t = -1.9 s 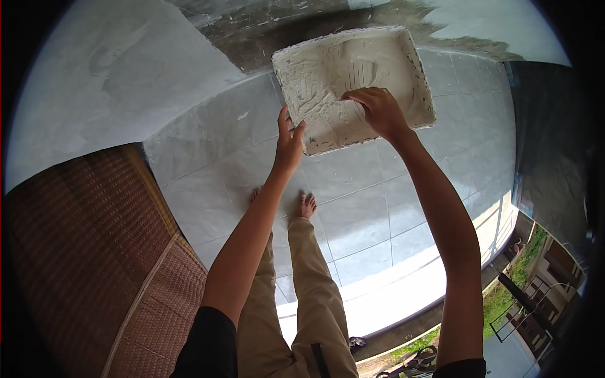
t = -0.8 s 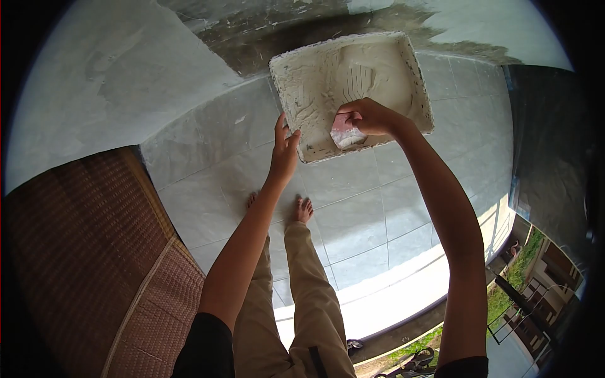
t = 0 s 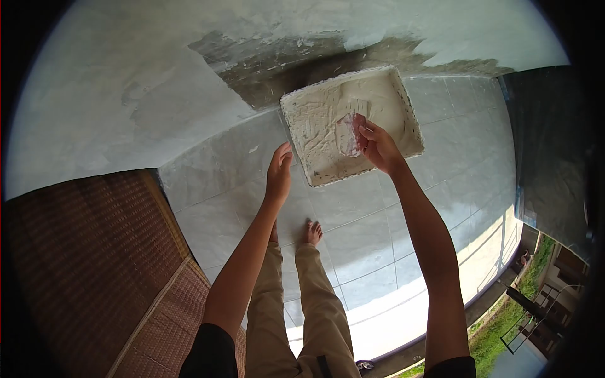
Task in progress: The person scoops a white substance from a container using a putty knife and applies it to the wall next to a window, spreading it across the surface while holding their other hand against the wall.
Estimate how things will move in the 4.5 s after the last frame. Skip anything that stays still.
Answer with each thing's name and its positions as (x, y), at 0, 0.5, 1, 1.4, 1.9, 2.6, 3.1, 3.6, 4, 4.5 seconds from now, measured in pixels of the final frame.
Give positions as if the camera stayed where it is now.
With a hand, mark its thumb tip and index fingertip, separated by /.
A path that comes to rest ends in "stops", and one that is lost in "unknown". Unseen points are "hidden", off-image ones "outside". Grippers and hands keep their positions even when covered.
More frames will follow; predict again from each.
red plastic putty knife: (352, 134) (441, 13) hidden hidden hidden hidden hidden hidden hidden hidden
left hand: (289, 153)/(286, 142) (161, 13)/outside unknown
right hand: (360, 127)/(352, 119) (474, 21)/outside unknown

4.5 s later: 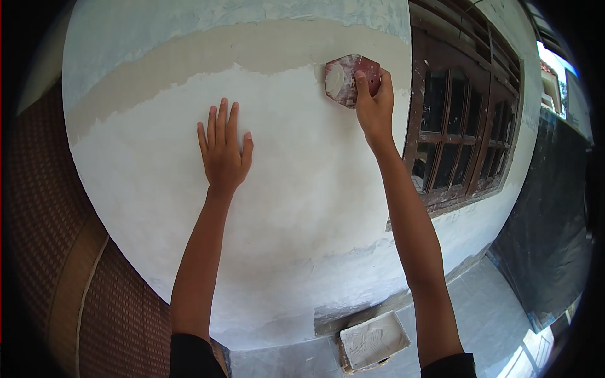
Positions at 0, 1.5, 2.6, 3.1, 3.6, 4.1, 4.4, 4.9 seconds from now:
red plastic putty knife: (351, 79) (381, 88) (372, 89) (395, 92) (394, 84) (386, 79) (351, 69) (342, 68)
right hand: (358, 74)/(363, 70) (389, 81)/(393, 82) (379, 84)/(386, 81) (396, 83)/(401, 83) (399, 78)/(404, 78) (392, 72)/(398, 71) (357, 61)/(365, 58) (352, 59)/(360, 53)

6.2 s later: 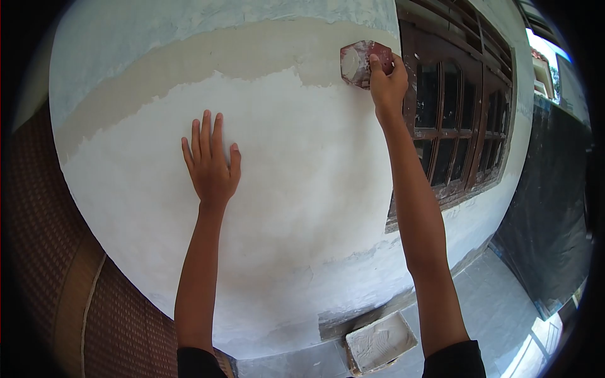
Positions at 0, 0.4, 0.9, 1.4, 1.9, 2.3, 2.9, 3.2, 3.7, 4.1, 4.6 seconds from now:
red plastic putty knife: (365, 64) (377, 69) (361, 66) (378, 71) (374, 64) (386, 72) (388, 72) (323, 66) (331, 66) (336, 70) (365, 72)
right hand: (365, 56)/(372, 54) (379, 60)/(385, 59) (371, 60)/(379, 58) (388, 66)/(393, 65) (379, 57)/(384, 58) (387, 65)/(394, 65) (391, 65)/(396, 65) (329, 59)/(340, 54) (342, 59)/(350, 55) (347, 62)/(356, 60) (368, 61)/(375, 61)

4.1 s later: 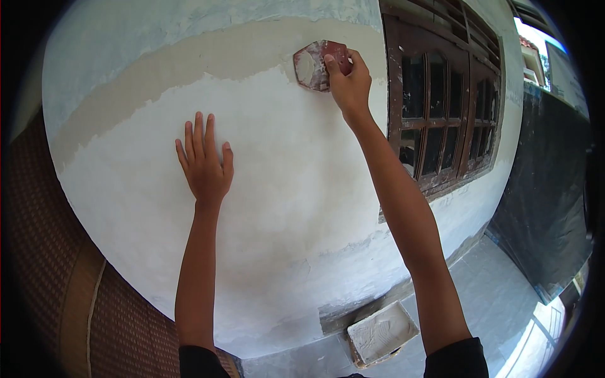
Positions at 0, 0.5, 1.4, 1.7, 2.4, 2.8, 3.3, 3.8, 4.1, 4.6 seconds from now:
red plastic putty knife: (320, 66) (349, 66) (323, 67) (322, 64) (319, 70) (392, 125) (421, 269) (412, 330) (397, 336) (388, 343)
right hand: (331, 58)/(340, 55) (352, 56)/(359, 55) (333, 58)/(341, 55) (335, 56)/(342, 53) (333, 61)/(341, 60) (403, 122)/(401, 121) (429, 268)/(426, 264) (417, 328)/(415, 325) (401, 334)/(398, 331) (392, 340)/(387, 339)

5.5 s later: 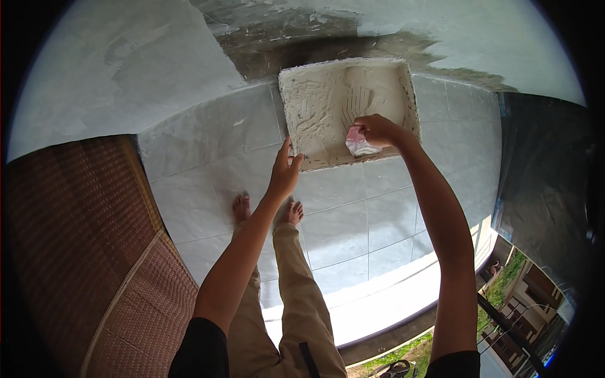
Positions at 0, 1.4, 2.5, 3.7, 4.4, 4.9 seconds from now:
red plastic putty knife: (360, 141) (436, 115) hidden hidden hidden hidden
left hand: (302, 155)/(288, 136) (200, 72)/(202, 41) unknown
right hand: (364, 133)/(354, 129) (456, 111)/(428, 79) unknown

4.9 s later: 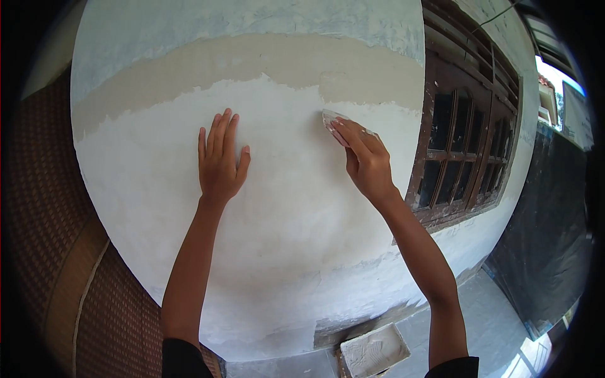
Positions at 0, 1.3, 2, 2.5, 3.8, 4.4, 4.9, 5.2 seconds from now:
red plastic putty knife: (338, 126) (356, 85) (353, 84) (342, 79) (364, 82) stops
right hand: (348, 140)/(339, 122) (364, 77)/(370, 73) (364, 77)/(373, 73) (354, 73)/(363, 66) (373, 76)/(380, 73) stops

